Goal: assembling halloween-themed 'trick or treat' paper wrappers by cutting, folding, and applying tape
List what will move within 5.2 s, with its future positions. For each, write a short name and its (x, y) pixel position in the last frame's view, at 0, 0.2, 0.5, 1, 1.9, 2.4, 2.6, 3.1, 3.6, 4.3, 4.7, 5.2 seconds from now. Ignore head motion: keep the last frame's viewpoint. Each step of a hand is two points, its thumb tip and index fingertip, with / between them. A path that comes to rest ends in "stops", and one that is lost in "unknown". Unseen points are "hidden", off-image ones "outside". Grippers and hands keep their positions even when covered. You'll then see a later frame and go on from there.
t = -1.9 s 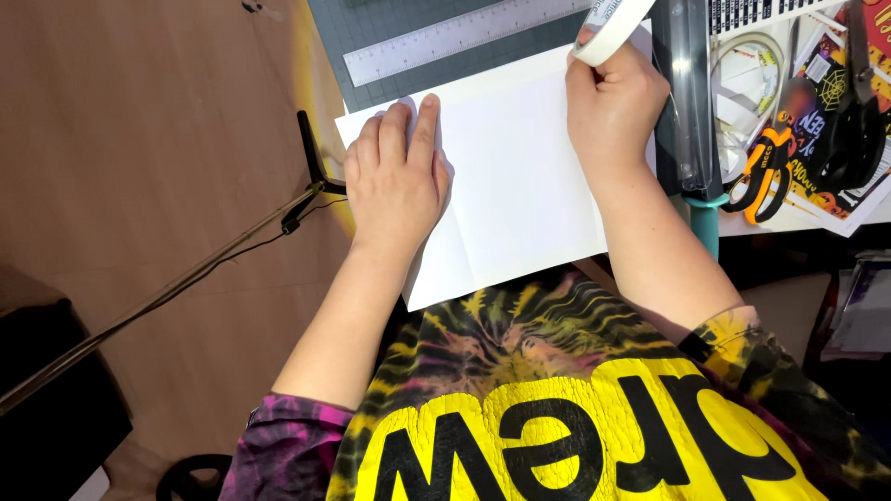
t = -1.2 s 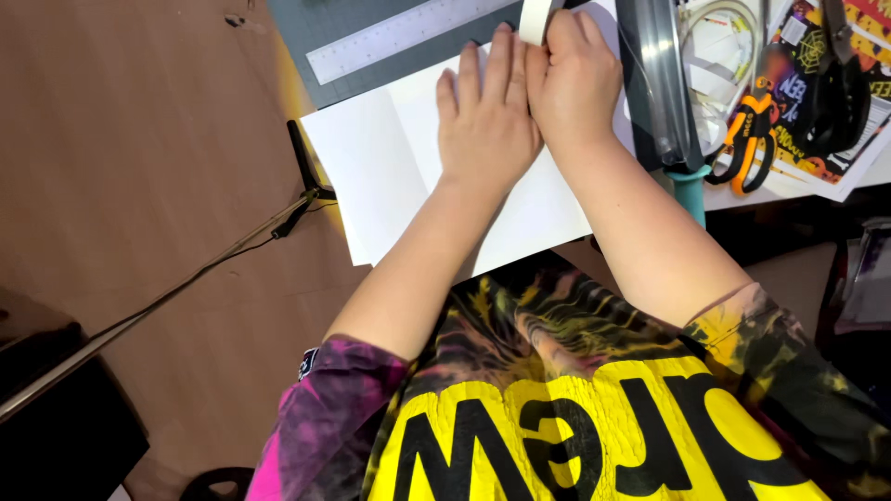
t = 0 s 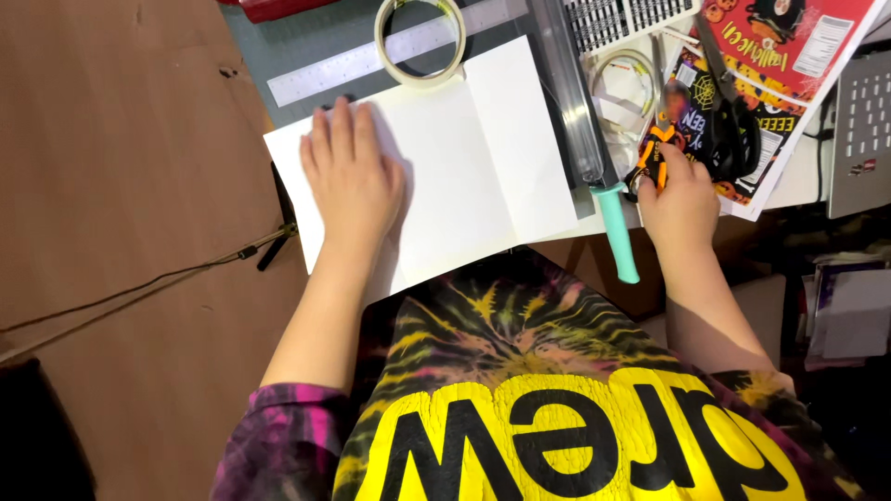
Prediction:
folded paper wrapper sheet, white on the back: (429, 174) (429, 174) (429, 174) (429, 174) (429, 174) (429, 174) (429, 174) (429, 174) (429, 174) (429, 174) (420, 181) (409, 195)
white tape roll: (420, 39) (420, 39) (422, 50) (421, 76) (400, 67) (388, 68) (382, 71) (385, 70) (378, 65) stops
orange and black scissors: (659, 136) (667, 146) (604, 179) (493, 176) (497, 172) (507, 190) (502, 183) (508, 163) (692, 160) (683, 162) (676, 195) (676, 195)
left hand: (387, 161)/(363, 106) (404, 126)/(395, 69) (397, 99)/(407, 70) (404, 105)/(409, 108) (400, 107)/(402, 106) (398, 101)/(399, 106) (400, 103)/(399, 106) (394, 103)/(396, 108) (466, 144)/(454, 103) (467, 112)/(463, 76) (507, 225)/(486, 170) (465, 268)/(471, 224)
right hand: (646, 181)/(664, 147) (663, 178)/(687, 143) (607, 234)/(593, 181) (529, 195)/(502, 183) (533, 191)/(494, 188) (551, 207)/(500, 200) (545, 191)/(499, 186) (542, 180)/(505, 174) (682, 192)/(704, 156) (666, 193)/(688, 160) (577, 210)/(584, 182) (590, 147)/(560, 135)

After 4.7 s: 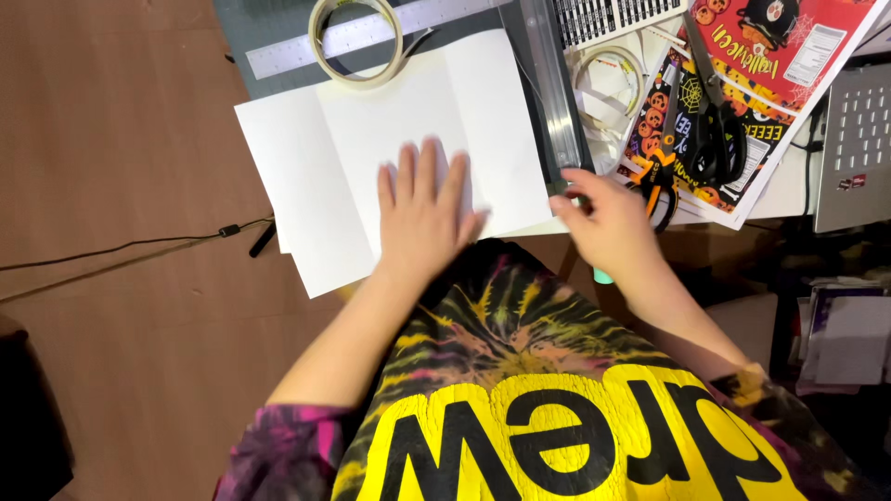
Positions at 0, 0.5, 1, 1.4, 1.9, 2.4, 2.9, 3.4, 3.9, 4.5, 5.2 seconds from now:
folded paper wrapper sheet, white on the back: (394, 160) (364, 172) (319, 225) (323, 245) (395, 123) (382, 138) (426, 146) (443, 115) (432, 141) stops
white tape roll: (356, 39) (356, 39) (362, 43) (682, 3) (719, 81) stops
white tape roll: (608, 82) (608, 82) (608, 82) (608, 82) (608, 82) (630, 79) (671, 102) (661, 116) (734, 96) (698, 128) (748, 97)
left hand: (481, 212)/(462, 154) (430, 248)/(436, 203) (262, 304)/(229, 256) (48, 459)/(186, 376) (446, 241)/(445, 237) (253, 138)/(190, 132) (347, 231)/(356, 205) (479, 197)/(476, 175) (653, 151)/(668, 129) (653, 90)/(638, 102) (685, 152)/(673, 161)
right hand: (552, 201)/(561, 174) (558, 132)/(532, 120) (389, 104)/(391, 79) (654, 45)/(662, 56) (627, 124)/(619, 112) (617, 129)/(636, 114) (668, 95)/(674, 82) (676, 105)/(691, 65) (702, 181)/(695, 118) (694, 147)/(702, 110) (693, 138)/(701, 129)

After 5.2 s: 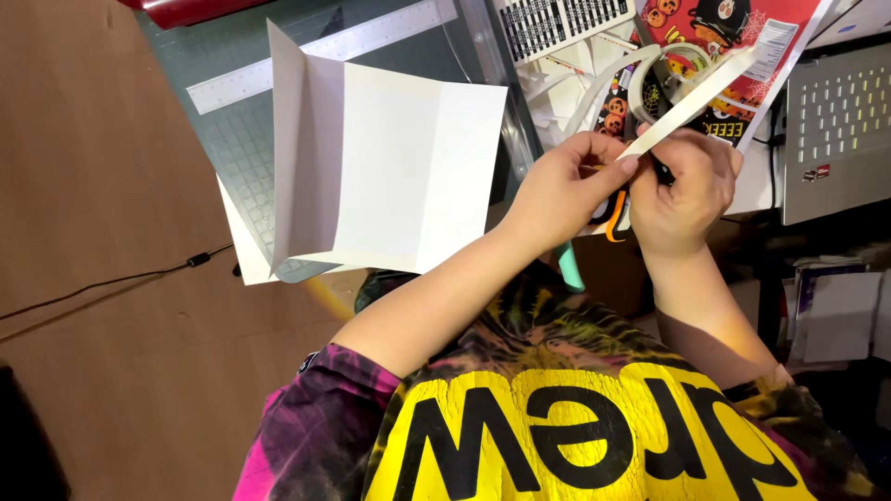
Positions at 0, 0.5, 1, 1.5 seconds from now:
white tape roll: (685, 107) (616, 127) (619, 187) (563, 149)
left hand: (633, 162)/(623, 170) (583, 181)/(597, 147) (574, 180)/(584, 157) (484, 223)/(487, 201)
right hand: (644, 145)/(650, 136) (591, 187)/(614, 163) (694, 174)/(599, 164) (544, 203)/(536, 187)

